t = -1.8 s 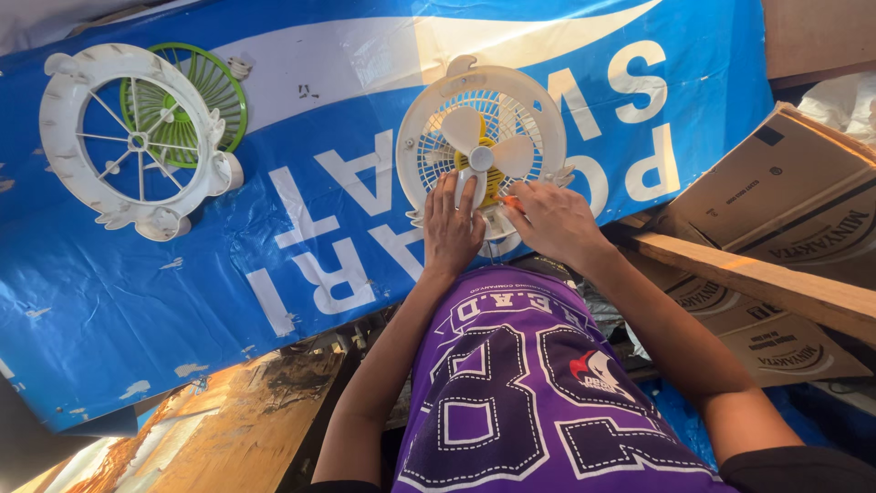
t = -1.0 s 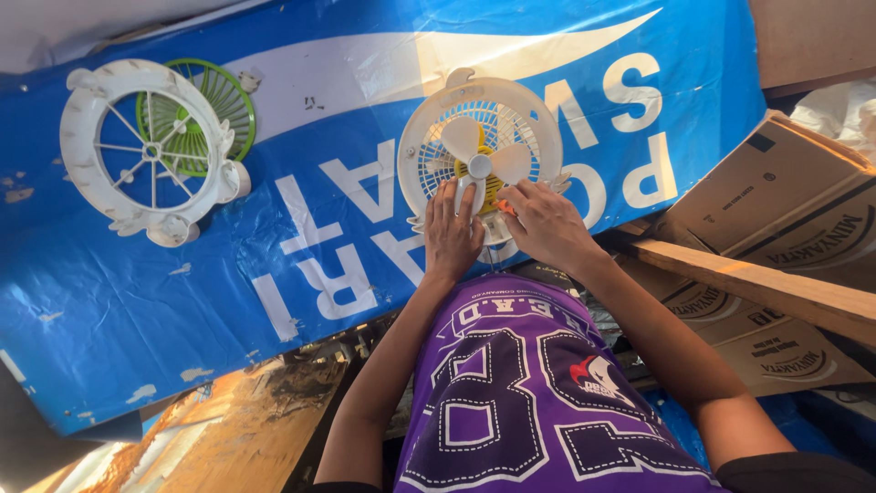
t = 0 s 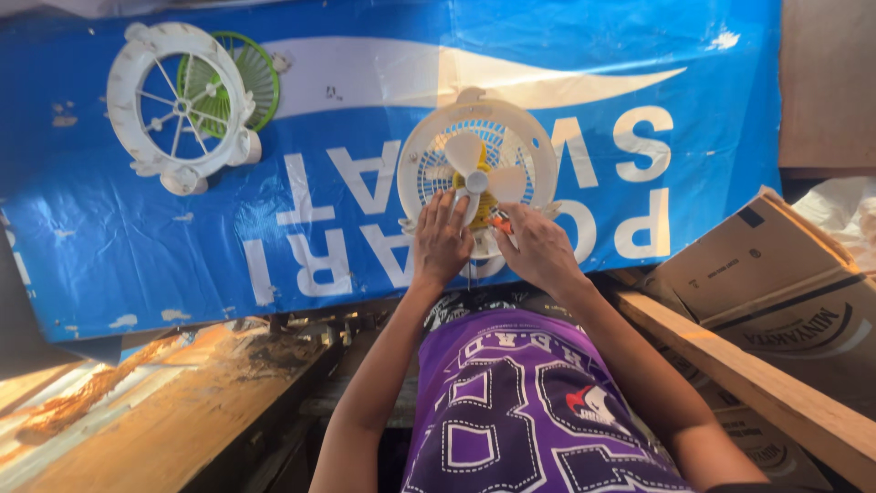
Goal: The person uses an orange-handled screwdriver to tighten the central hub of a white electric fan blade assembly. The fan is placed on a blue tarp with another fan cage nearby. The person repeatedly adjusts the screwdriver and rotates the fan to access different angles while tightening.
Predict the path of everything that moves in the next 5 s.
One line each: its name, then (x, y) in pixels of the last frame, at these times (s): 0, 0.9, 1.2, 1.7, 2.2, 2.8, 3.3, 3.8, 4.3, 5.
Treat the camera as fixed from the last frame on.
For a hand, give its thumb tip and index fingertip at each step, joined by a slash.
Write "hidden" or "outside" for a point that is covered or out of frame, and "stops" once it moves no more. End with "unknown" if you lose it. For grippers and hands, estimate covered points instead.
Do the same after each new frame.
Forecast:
orange-handled screwdriver: (502, 225) (507, 223) (506, 232) (502, 228) (506, 228) (507, 232) (507, 227) (507, 228) (517, 229) (527, 229)
right hand: (497, 233)/(503, 211) (506, 229)/(505, 208) (501, 240)/(506, 222) (497, 232)/(504, 224) (510, 226)/(517, 226) (503, 240)/(504, 212) (511, 230)/(520, 218) (512, 223)/(514, 218) (517, 235)/(518, 217) (527, 236)/(529, 223)

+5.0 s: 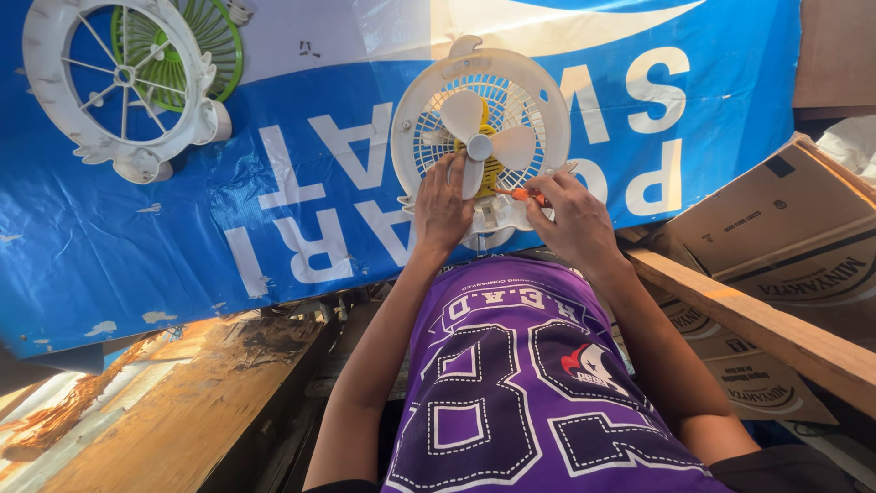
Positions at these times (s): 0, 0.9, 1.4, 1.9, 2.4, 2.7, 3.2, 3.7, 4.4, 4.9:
orange-handled screwdriver: (528, 196) (519, 196) (508, 198) (508, 193) (503, 194) (503, 191) (506, 198) (506, 201) (515, 199) (512, 205)
left hand: (467, 200)/(461, 150) (469, 200)/(463, 149) (471, 200)/(463, 148) (471, 199)/(464, 148) (472, 198)/(463, 148) (473, 199)/(464, 149) (472, 198)/(463, 148) (472, 197)/(464, 147) (478, 201)/(482, 153) (475, 194)/(491, 158)
right hand: (529, 204)/(530, 189) (517, 204)/(519, 190) (505, 203)/(510, 192) (502, 201)/(513, 192) (497, 203)/(508, 190) (501, 190)/(522, 197) (503, 209)/(508, 194) (507, 211)/(503, 193) (502, 204)/(513, 189) (507, 215)/(507, 196)

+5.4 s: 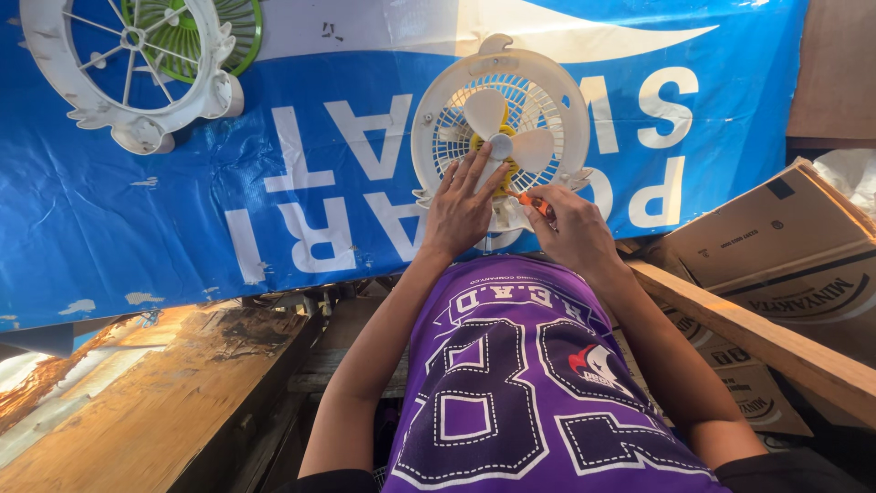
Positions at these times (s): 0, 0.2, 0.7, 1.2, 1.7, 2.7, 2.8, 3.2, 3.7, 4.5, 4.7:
orange-handled screwdriver: (535, 204) (534, 202) (528, 206) (516, 177) (515, 191) (519, 186) (520, 186) (518, 194) (518, 205) stops
right hand: (528, 210)/(530, 194) (525, 209)/(527, 193) (515, 212)/(518, 197) (511, 188)/(522, 190) (511, 196)/(522, 198) (523, 185)/(524, 187) (523, 185)/(527, 186) (517, 190)/(521, 197) (522, 201)/(527, 203) (521, 205)/(531, 193) (516, 207)/(520, 201)

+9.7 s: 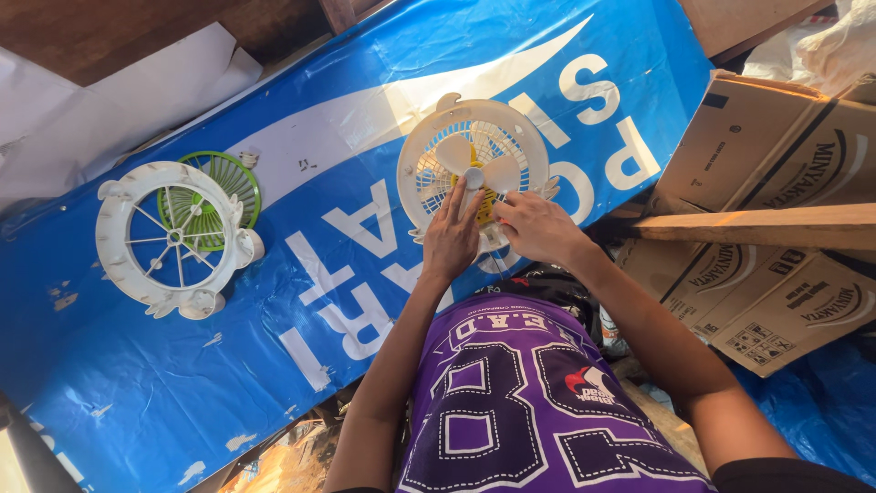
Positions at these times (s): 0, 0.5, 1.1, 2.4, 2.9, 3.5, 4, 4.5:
right hand: (499, 226)/(503, 221) (496, 223)/(495, 211) (507, 211)/(514, 211) (502, 216)/(511, 198) (503, 217)/(512, 217) (503, 216)/(510, 212) stops

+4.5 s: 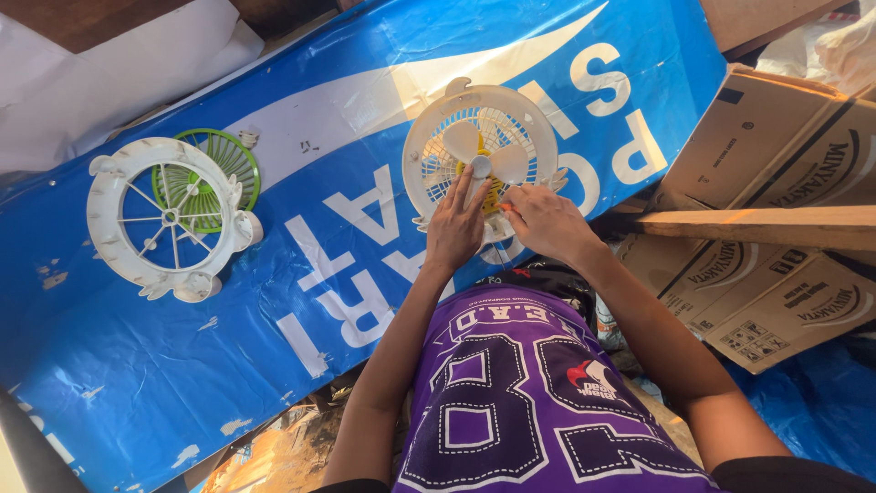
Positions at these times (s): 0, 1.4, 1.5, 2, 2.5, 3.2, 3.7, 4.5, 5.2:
orange-handled screwdriver: (508, 205) (512, 207) (512, 203) (512, 201) (511, 201) (513, 207) (519, 209) (549, 211) (518, 213)
right hand: (505, 211)/(508, 201) (507, 215)/(512, 202) (510, 204)/(522, 194) (510, 201)/(523, 194) (513, 198)/(523, 197) (509, 216)/(514, 201) (519, 220)/(518, 204) (546, 219)/(558, 201) (517, 225)/(520, 206)

